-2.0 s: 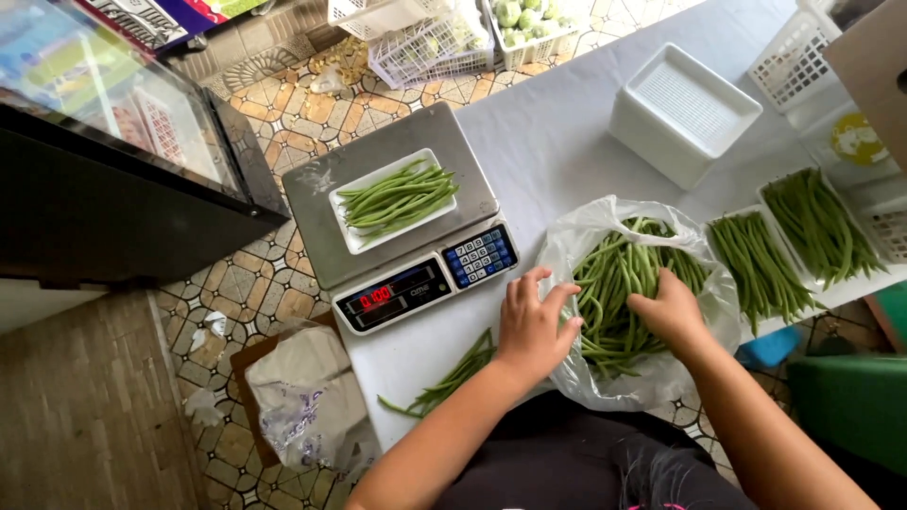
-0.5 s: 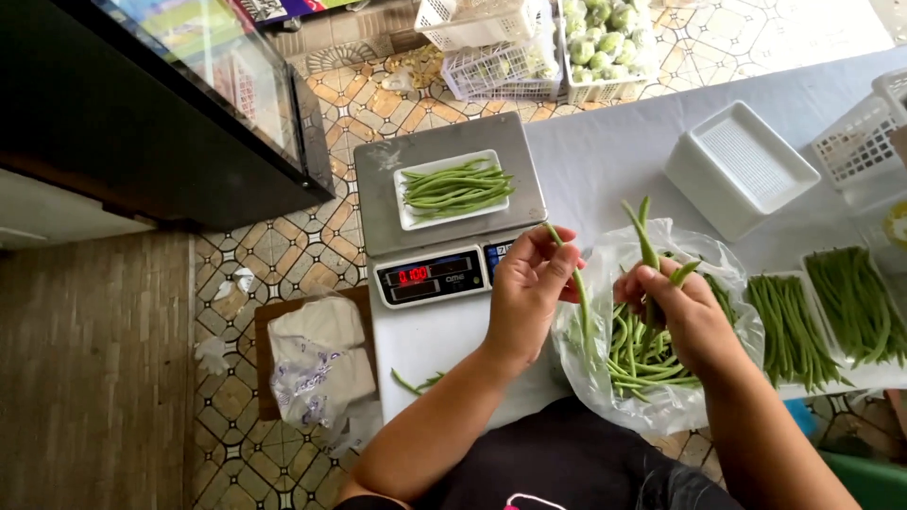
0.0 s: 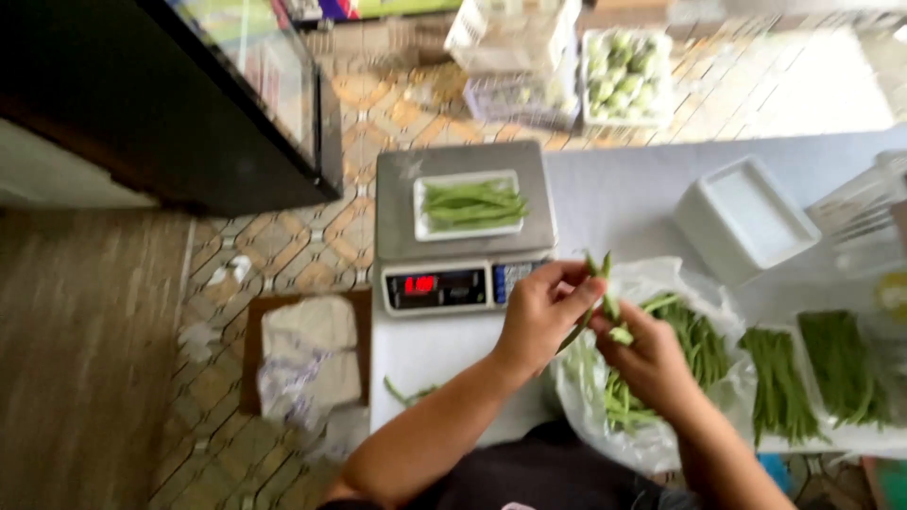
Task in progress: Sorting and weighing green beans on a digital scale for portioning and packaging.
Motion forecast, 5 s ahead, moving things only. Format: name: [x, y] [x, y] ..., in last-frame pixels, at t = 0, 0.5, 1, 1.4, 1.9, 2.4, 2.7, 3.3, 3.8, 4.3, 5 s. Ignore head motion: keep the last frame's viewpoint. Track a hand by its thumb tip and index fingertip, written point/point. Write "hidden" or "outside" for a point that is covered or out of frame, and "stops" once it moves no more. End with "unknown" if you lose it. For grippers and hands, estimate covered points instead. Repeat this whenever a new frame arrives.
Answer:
handful of green beans: [605, 297] [621, 298] [589, 311] [565, 318] [488, 282] [447, 188] [466, 183] [481, 189] [521, 156] [534, 260] [679, 264]
left hand: [603, 283]/[593, 276] [500, 237]/[518, 241] [536, 262]/[548, 266] [526, 263]/[540, 237] [477, 258]/[482, 257] [396, 177]/[405, 173] [425, 180]/[420, 176] [429, 200]/[427, 197] [436, 176]/[436, 160] [516, 249]/[531, 229] [488, 242]/[496, 245]
right hand: [592, 332]/[588, 326] [614, 324]/[623, 293] [542, 302]/[534, 302] [542, 302]/[517, 297] [493, 298]/[491, 264] [463, 204]/[458, 186] [481, 189]/[477, 181] [481, 196]/[474, 182] [515, 165]/[497, 150] [534, 271]/[512, 269] [667, 263]/[651, 245]

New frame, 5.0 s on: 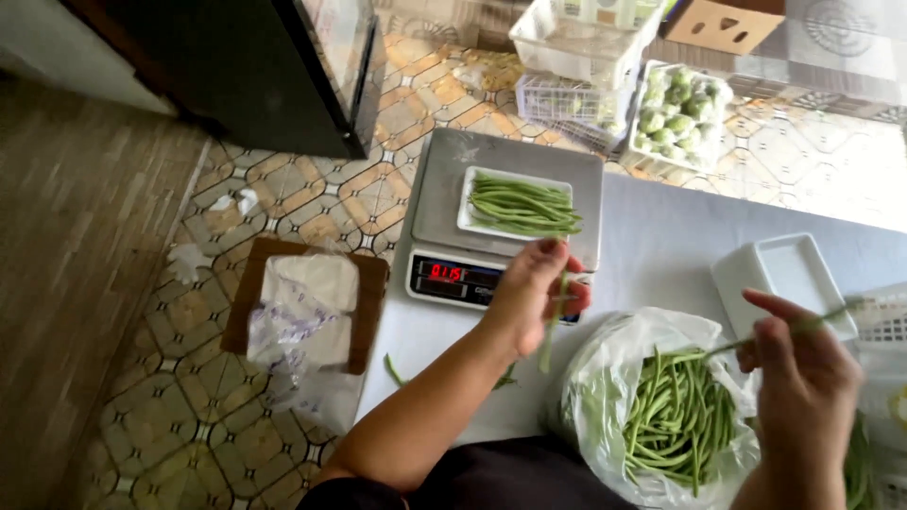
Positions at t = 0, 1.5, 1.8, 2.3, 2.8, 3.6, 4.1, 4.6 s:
handful of green beans: [779, 331] [521, 216] [514, 209] hidden hidden hidden hidden hidden
left hand: [565, 250]/[570, 255] [492, 209]/[491, 204] [489, 208]/[487, 200] [489, 200]/[489, 188] [623, 311]/[624, 313] [596, 385]/[624, 345] [607, 387]/[639, 348] [687, 411]/[704, 378]
right hand: [765, 326]/[750, 302] [539, 234]/[543, 230] [539, 209]/[544, 202] [554, 199]/[557, 175] [702, 417]/[688, 406] [619, 408]/[615, 382] [631, 419]/[629, 397] [702, 418]/[718, 401]

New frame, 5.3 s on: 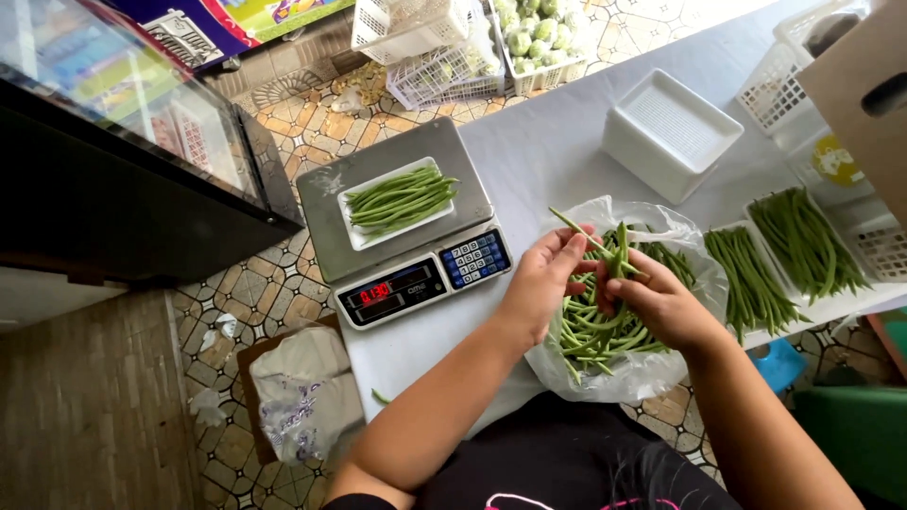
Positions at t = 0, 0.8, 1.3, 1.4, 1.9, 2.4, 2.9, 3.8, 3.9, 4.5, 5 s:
handful of green beans: [615, 262] [671, 249] [679, 243] [656, 246] [689, 245] [667, 244] [709, 245] [634, 236] [672, 226] [540, 263] [521, 266]
small bunch of green beans: hidden [540, 260] [558, 261] [559, 259] [502, 247] [563, 277] [522, 270] [494, 257] [461, 250] [441, 239] [429, 247]
left hand: [583, 235]/[593, 230] [545, 260]/[561, 261] [572, 274]/[577, 264] [579, 271]/[582, 258] [495, 242]/[507, 242] [599, 294]/[585, 272] [541, 279]/[539, 282] [515, 261]/[531, 261] [483, 253]/[503, 254] [452, 240]/[478, 248] [437, 235]/[463, 231]
right hand: [608, 284]/[597, 273] [683, 228]/[673, 211] [709, 204]/[705, 196] [681, 213]/[677, 210] [713, 223]/[713, 218] [696, 217]/[700, 209] [751, 215]/[758, 214] [658, 212]/[660, 214] [694, 201]/[702, 203] [508, 284]/[499, 274] [481, 279]/[489, 267]

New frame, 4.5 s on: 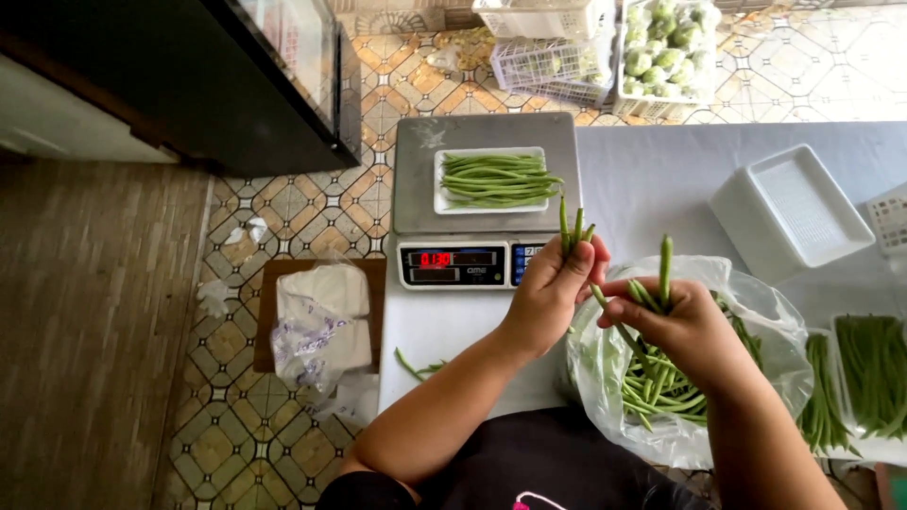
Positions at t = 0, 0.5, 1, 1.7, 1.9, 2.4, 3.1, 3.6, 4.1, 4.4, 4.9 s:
handful of green beans: [653, 300] [632, 296] [626, 302] [611, 298] [612, 292] [580, 298] [513, 161] [523, 166] [540, 155] [534, 162] [510, 133]
small bunch of green beans: [577, 241] [555, 243] [555, 250] [555, 246] [560, 242] [527, 242] [456, 155] [475, 169] [475, 167] [475, 167] hidden
left hand: [589, 247]/[606, 264] [569, 235]/[594, 240] [566, 240]/[591, 222] [559, 240]/[582, 215] [569, 253]/[589, 227] [541, 248]/[552, 258] [458, 155]/[422, 138] [463, 180]/[460, 167] [447, 170]/[448, 156] [444, 175]/[446, 173] [447, 156]/[474, 156]
right hand: [611, 309]/[599, 293] [583, 292]/[594, 284] [580, 302]/[586, 296] [569, 299]/[573, 290] [570, 292]/[573, 283] [558, 308]/[566, 309] [500, 165]/[507, 165] [506, 179]/[512, 174] [514, 170]/[517, 153] [515, 174]/[519, 165] [495, 105]/[484, 116]

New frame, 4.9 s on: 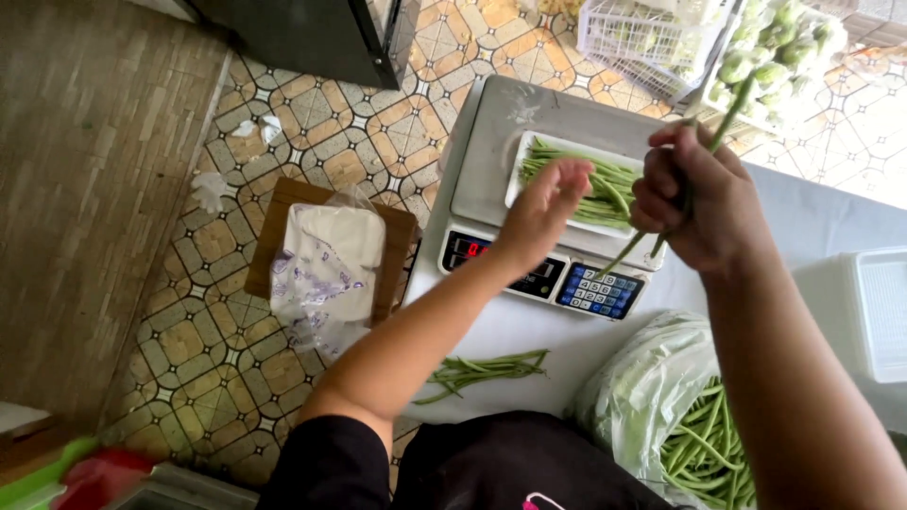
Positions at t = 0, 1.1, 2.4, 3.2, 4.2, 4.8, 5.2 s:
handful of green beans: [685, 184] [791, 364] [666, 332] [751, 353] [583, 306] [561, 190] [566, 187]
left hand: [584, 180]/[594, 173] [578, 307]/[595, 307] [662, 353]/[650, 334] [625, 337]/[637, 322] [591, 305]/[595, 301] [545, 189]/[544, 173] [550, 190]/[546, 173]
right hand: [678, 141]/[658, 151] [850, 324]/[826, 335] [668, 330]/[663, 316] [714, 347]/[738, 328] [579, 342]/[570, 339] [585, 199]/[588, 191] [598, 199]/[598, 186]

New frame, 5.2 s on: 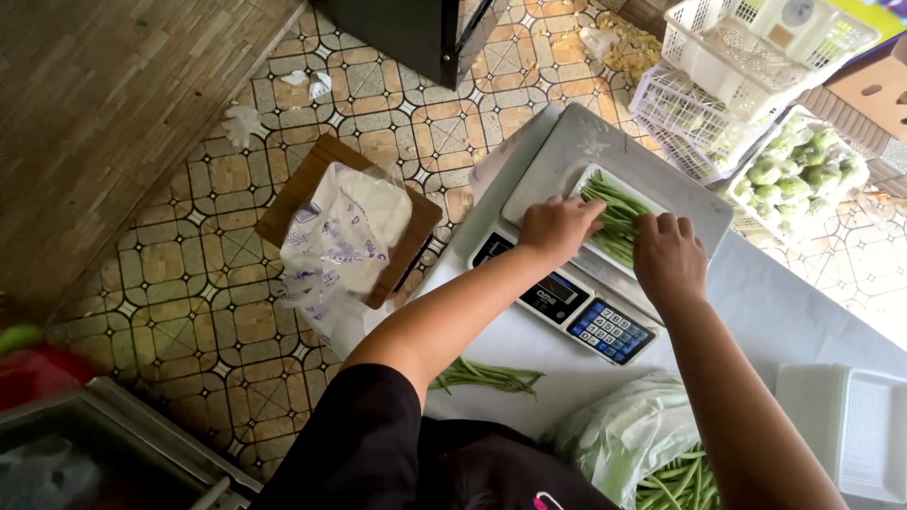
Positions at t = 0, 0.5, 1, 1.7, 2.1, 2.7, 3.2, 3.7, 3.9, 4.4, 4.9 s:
handful of green beans: [615, 224] [615, 228] [608, 234] [619, 242] [620, 237] [637, 232] [629, 236] stops
left hand: [600, 223]/[600, 206] [589, 232]/[583, 199] [587, 233]/[586, 191] [595, 245]/[604, 238] [604, 227]/[602, 221] [618, 215]/[619, 209] [616, 191]/[609, 175] [462, 321]/[468, 315] [559, 395]/[564, 387] [638, 501]/[657, 456] outside/[665, 481]
right hand: [640, 245]/[644, 233] [635, 240]/[647, 238] [640, 228]/[650, 224] [631, 230]/[637, 226] [639, 241]/[646, 236] [653, 228]/[657, 225] [707, 221]/[712, 212] outside outside [705, 454]/[695, 452] [689, 442]/[708, 443]

